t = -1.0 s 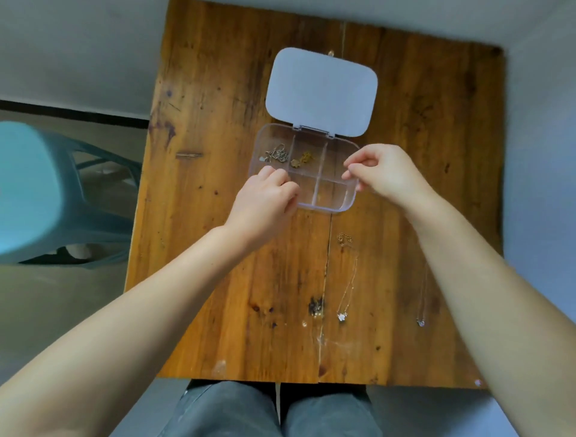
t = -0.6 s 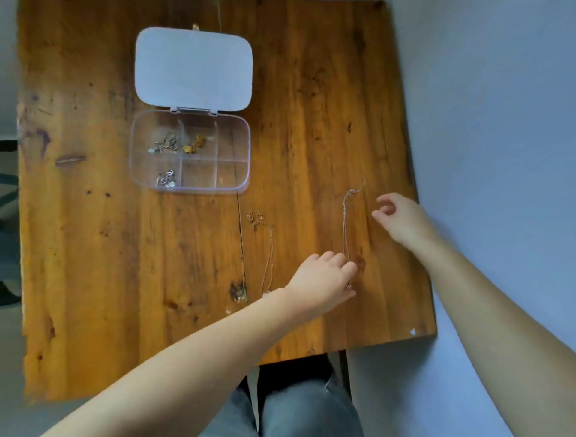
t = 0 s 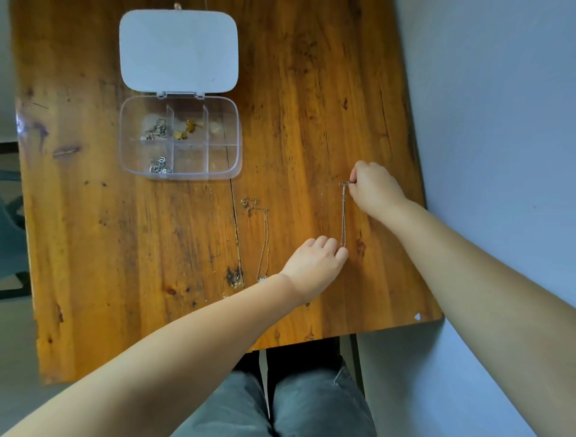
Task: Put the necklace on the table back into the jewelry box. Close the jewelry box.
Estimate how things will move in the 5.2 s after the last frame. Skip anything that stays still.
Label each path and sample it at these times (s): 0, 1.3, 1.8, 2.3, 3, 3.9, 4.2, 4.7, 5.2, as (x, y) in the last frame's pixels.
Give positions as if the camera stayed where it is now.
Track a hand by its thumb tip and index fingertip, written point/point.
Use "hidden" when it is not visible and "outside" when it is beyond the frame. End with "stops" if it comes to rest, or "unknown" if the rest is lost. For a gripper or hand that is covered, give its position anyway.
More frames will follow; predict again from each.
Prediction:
silver necklace with small pendant: (344, 218) (162, 102) (186, 165) stops
thin necklace with white flower pendant: (265, 240) (265, 240) (265, 240) (265, 240) (262, 240) (357, 216) (355, 218) (344, 257) (344, 257)
left hand: (323, 266)/(338, 249) (167, 147)/(180, 147) (166, 162)/(172, 162) (248, 270)/(245, 270) (261, 269)/(258, 268) (365, 266)/(360, 259) (363, 268)/(358, 254) (122, 93)/(121, 85) (118, 80)/(126, 68)
right hand: (352, 179)/(354, 175) outside (182, 150)/(176, 151) (269, 208)/(271, 204) (271, 197)/(266, 202) (350, 156)/(340, 149) (342, 163)/(332, 152) (260, 80)/(268, 73) (234, 59)/(230, 52)

